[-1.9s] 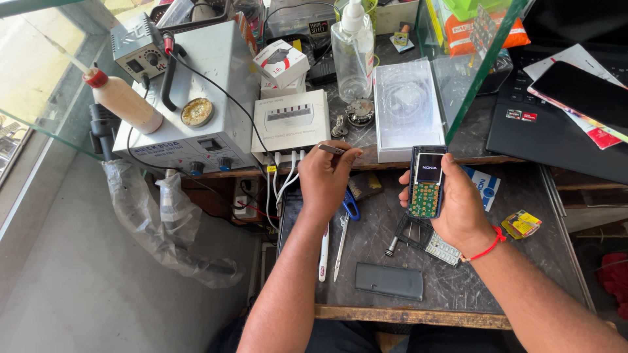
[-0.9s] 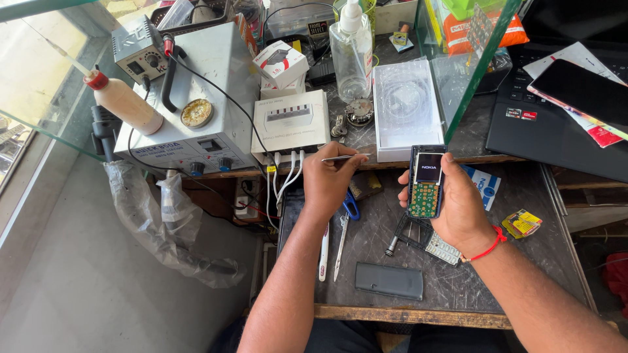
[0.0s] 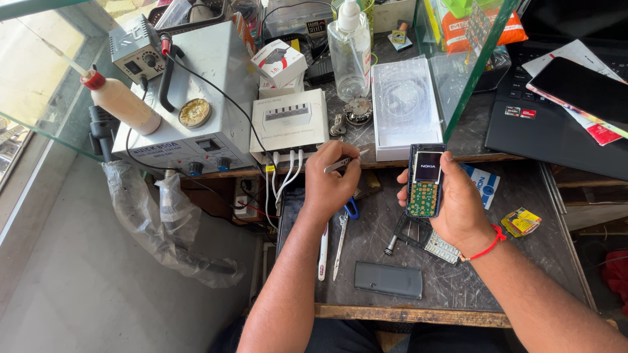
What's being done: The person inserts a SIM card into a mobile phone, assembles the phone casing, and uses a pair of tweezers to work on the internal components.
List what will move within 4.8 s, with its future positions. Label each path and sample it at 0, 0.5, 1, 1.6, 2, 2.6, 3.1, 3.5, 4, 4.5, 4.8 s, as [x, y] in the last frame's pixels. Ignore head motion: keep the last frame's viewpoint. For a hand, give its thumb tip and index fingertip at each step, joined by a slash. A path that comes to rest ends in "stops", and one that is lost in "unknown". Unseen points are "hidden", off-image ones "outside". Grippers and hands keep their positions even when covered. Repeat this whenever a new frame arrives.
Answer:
metal tweezers: [344, 161] [343, 171] [328, 158] [335, 159] [334, 162] [328, 167] [322, 161] [321, 160] [323, 156] [332, 155] [329, 158]
left hand: [355, 160]/[353, 156] [350, 169]/[354, 161] [343, 147]/[344, 144] [348, 157]/[346, 155] [346, 162]/[345, 158] [342, 165]/[341, 162] [335, 151]/[333, 148] [340, 144]/[337, 145] [341, 142]/[336, 146] [344, 147]/[341, 142] [340, 146]/[335, 141]

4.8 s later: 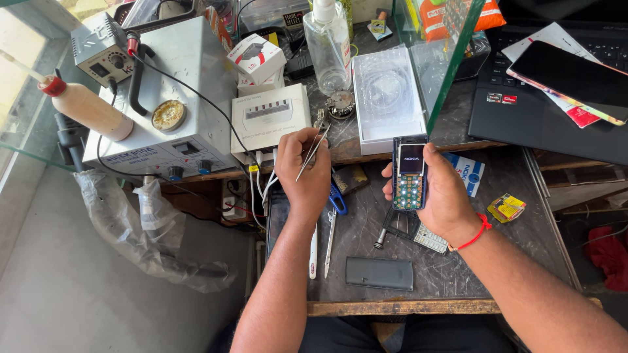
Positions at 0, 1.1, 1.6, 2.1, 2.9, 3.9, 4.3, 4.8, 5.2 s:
metal tweezers: [312, 154] [309, 155] [312, 166] [321, 167] [330, 168] stops
left hand: [322, 141]/[317, 136] [325, 141]/[319, 142] [337, 151]/[322, 145] [338, 151]/[330, 152] [344, 155]/[338, 156] stops

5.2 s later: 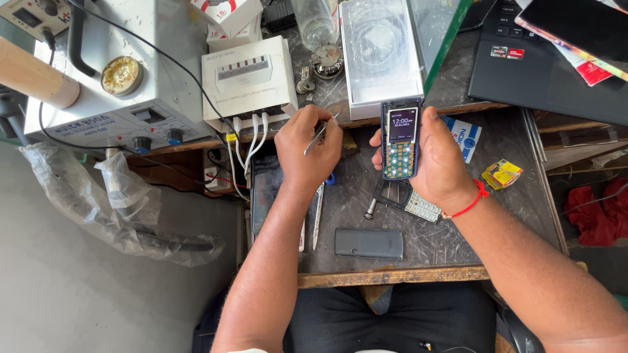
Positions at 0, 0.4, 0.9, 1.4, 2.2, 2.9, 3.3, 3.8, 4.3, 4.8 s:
metal tweezers: [320, 134] [319, 135] [319, 135] [321, 134] [362, 164] [370, 164] [371, 166] [371, 168] [371, 170] [370, 165]
left hand: [330, 119]/[325, 121] [328, 119]/[325, 120] [330, 119]/[325, 120] [330, 119]/[326, 120] [378, 151]/[374, 134] [385, 155]/[381, 136] [388, 156]/[381, 137] [385, 155]/[383, 137] [385, 156]/[382, 137] [385, 153]/[376, 129]
right hand: [433, 107]/[387, 120] [433, 108]/[387, 121] [433, 107]/[387, 121] [432, 109]/[387, 122] [407, 136]/[392, 115] [407, 141]/[393, 115] [407, 141]/[392, 115] [408, 130]/[396, 120] [413, 122]/[398, 120] [414, 124]/[399, 121]

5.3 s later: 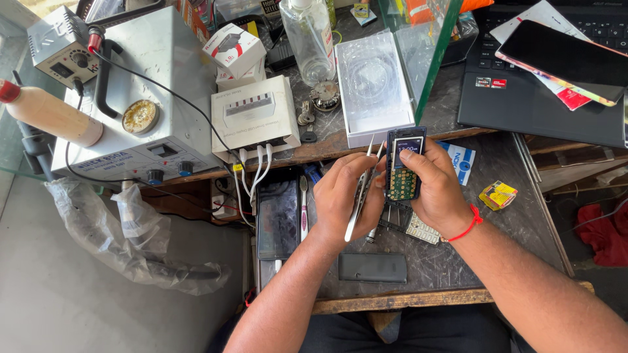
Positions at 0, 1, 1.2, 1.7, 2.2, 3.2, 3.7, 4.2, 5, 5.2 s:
left hand: [374, 177]/[370, 158] [378, 180]/[369, 159] [377, 180]/[370, 158] [377, 179]/[370, 158] [378, 179]/[370, 158] [378, 179]/[371, 157] [378, 172]/[372, 151] [383, 173]/[375, 153] [387, 176]/[377, 156] [388, 177]/[377, 158]

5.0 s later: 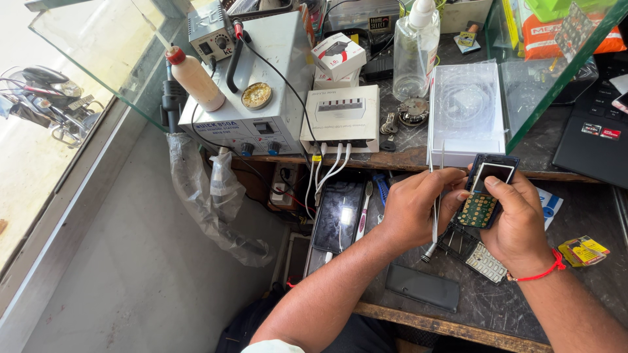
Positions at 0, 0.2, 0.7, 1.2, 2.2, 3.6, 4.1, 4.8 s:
left hand: [467, 193]/[461, 171] [467, 194]/[461, 172] [468, 195]/[460, 174] [468, 195]/[455, 184] stops

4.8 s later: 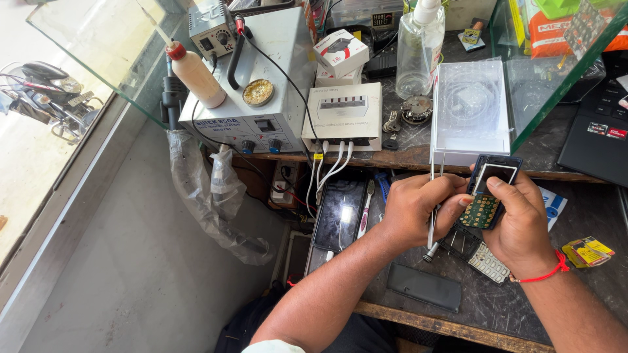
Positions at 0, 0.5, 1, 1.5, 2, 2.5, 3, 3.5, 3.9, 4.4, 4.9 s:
Nokia phone with exposed keypad board: [490, 192] [490, 192] [488, 192] [487, 192] [488, 192] [488, 192] [487, 192] [487, 193] [487, 195] [497, 191] [505, 188]
metal tweezers: [434, 200] [434, 200] [434, 199] [433, 199] [434, 198] [435, 195] [435, 194] [436, 195] [433, 201] [448, 199] [460, 228]
left hand: [470, 199]/[463, 184] [471, 199]/[464, 185] [470, 199]/[463, 185] [468, 196]/[461, 184] [466, 192]/[462, 183] [459, 192]/[459, 183] [457, 193]/[457, 183] [458, 193]/[456, 183] [466, 200]/[458, 177] [472, 195]/[458, 171] [480, 221]/[480, 213]
right hand: [496, 180]/[479, 169] [496, 180]/[479, 168] [495, 180]/[478, 170] [494, 180]/[478, 169] [494, 180]/[479, 170] [494, 180]/[477, 169] [492, 180]/[478, 169] [493, 182]/[477, 170] [511, 174]/[480, 170] [549, 168]/[486, 168] [557, 170]/[497, 165]

